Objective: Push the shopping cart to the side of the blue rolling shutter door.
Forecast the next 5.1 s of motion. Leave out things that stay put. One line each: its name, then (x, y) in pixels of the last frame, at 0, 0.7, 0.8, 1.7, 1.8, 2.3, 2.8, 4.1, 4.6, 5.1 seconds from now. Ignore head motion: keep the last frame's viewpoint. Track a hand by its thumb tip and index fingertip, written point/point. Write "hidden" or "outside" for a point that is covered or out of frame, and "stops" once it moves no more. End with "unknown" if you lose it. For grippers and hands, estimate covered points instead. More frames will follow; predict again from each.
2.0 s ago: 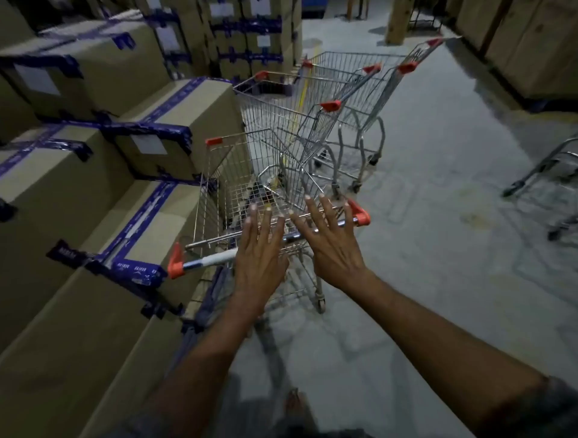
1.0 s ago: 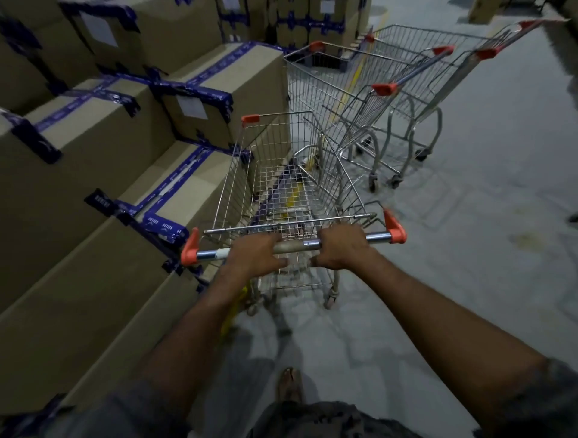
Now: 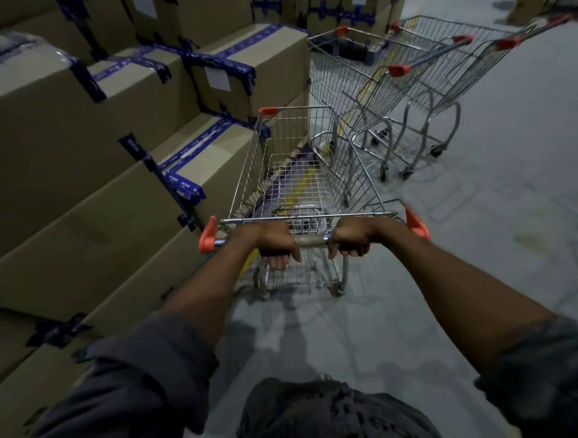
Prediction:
wire shopping cart with red corners and taped handle: (303, 190) (303, 254) (305, 269) outside outside outside outside hidden hidden hidden
left hand: (301, 260)/(287, 263) (290, 325)/(276, 321) (290, 339)/(277, 331) outside outside outside outside unknown
right hand: (329, 257)/(343, 257) (340, 330)/(356, 330) (343, 345)/(359, 345) outside outside outside outside unknown

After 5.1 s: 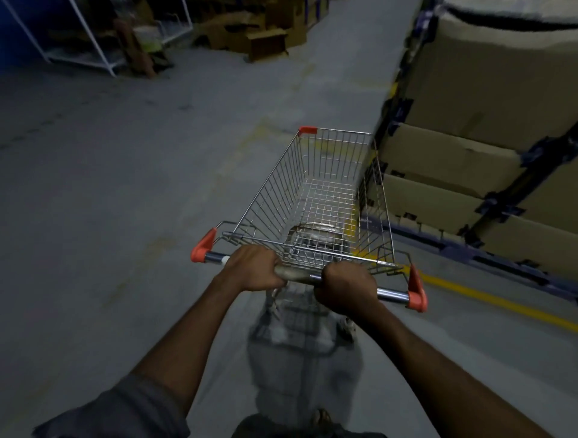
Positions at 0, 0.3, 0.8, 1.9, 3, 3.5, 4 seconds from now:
wire shopping cart with red corners and taped handle: (322, 213) (291, 186) (234, 156) (161, 100) (96, 73) (72, 56) (45, 51)
left hand: (282, 278)/(266, 275) (263, 252)/(247, 249) (222, 211)/(211, 215) (168, 141)/(157, 142) (110, 101)/(106, 103) (89, 86)/(82, 87) (64, 74)/(60, 78)
right hand: (318, 280)/(328, 278) (297, 251)/(308, 248) (251, 206)/(259, 201) (189, 130)/(196, 130) (126, 90)/(133, 91) (102, 76)/(108, 74) (75, 64)/(83, 65)

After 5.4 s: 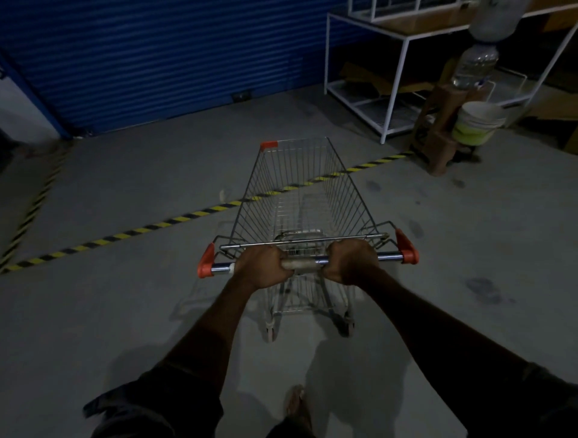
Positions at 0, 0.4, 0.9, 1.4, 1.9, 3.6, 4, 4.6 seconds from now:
wire shopping cart with red corners and taped handle: (301, 210) (294, 157) (309, 111) (308, 88) (306, 69) (303, 39) (305, 36) (314, 26)
left hand: (292, 266)/(282, 261) (289, 209)/(284, 206) (300, 153)/(292, 157) (304, 120)/(298, 124) (307, 100)/(302, 101) (310, 61)/(307, 63) (311, 60)/(308, 58) (312, 50)/(305, 47)
right hand: (322, 263)/(336, 258) (314, 205)/(321, 200) (321, 151)/(327, 150) (323, 122)/(329, 123) (324, 95)/(328, 96) (322, 57)/(325, 61) (323, 56)/(325, 61) (319, 54)/(321, 54)

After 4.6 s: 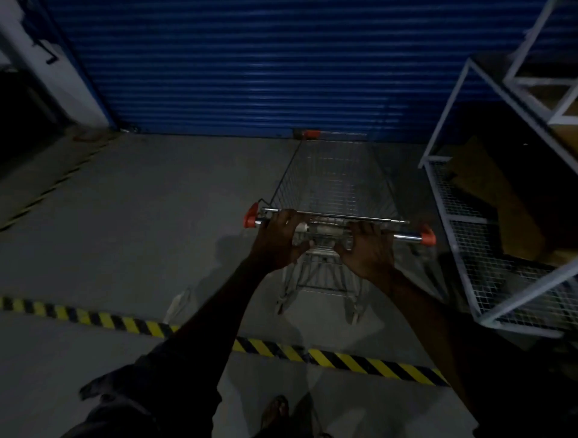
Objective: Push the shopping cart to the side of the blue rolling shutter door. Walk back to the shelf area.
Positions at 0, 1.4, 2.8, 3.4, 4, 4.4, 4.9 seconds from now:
wire shopping cart with red corners and taped handle: (330, 194) (178, 435) hidden hidden hidden hidden hidden
left hand: (310, 243)/(303, 220) outside unknown
right hand: (335, 248)/(349, 235) outside unknown

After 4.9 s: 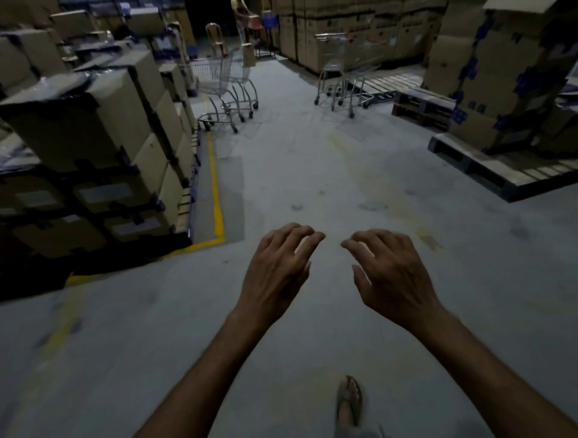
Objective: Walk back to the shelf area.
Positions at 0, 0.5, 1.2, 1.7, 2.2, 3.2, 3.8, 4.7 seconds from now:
left hand: (305, 263)/(316, 233) (314, 153)/(306, 138) (276, 107)/(278, 94) (273, 96)/(275, 86) (269, 77)/(266, 67) (267, 47)/(265, 49) (260, 42)/(263, 46) (248, 43)/(245, 40)
right hand: (361, 267)/(351, 242) (325, 158)/(326, 141) (291, 107)/(289, 99) (286, 93)/(283, 87) (271, 68)/(271, 62) (273, 43)/(273, 46) (272, 41)/(269, 46) (251, 40)/(250, 38)

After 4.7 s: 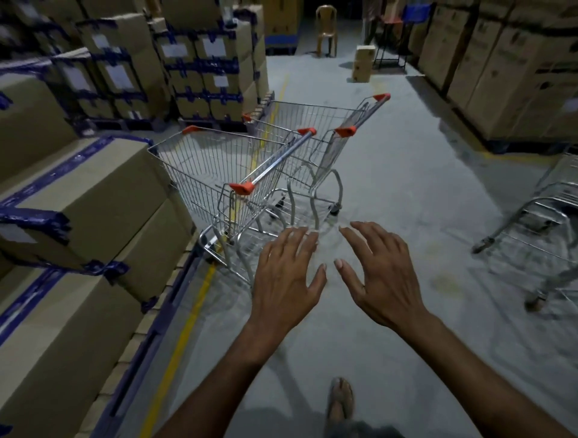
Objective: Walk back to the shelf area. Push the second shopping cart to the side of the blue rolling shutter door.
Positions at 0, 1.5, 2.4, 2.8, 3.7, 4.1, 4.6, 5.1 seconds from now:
wire shopping cart with red corners and chrome handle: (230, 185) (227, 189) (231, 195) (238, 202) (277, 213) (285, 221) (289, 247) (293, 281)
left hand: (320, 259)/(309, 227) (283, 173)/(271, 156) (294, 186)/(286, 184) (299, 200)/(290, 206) (347, 226)/(339, 232) (355, 255)/(348, 259) (384, 309)/(372, 313) (452, 370)/(452, 386)
right hand: (341, 253)/(347, 223) (295, 169)/(280, 154) (300, 182)/(300, 176) (307, 193)/(310, 188) (369, 214)/(370, 210) (381, 241)/(385, 235) (410, 285)/(408, 278) (481, 354)/(459, 334)

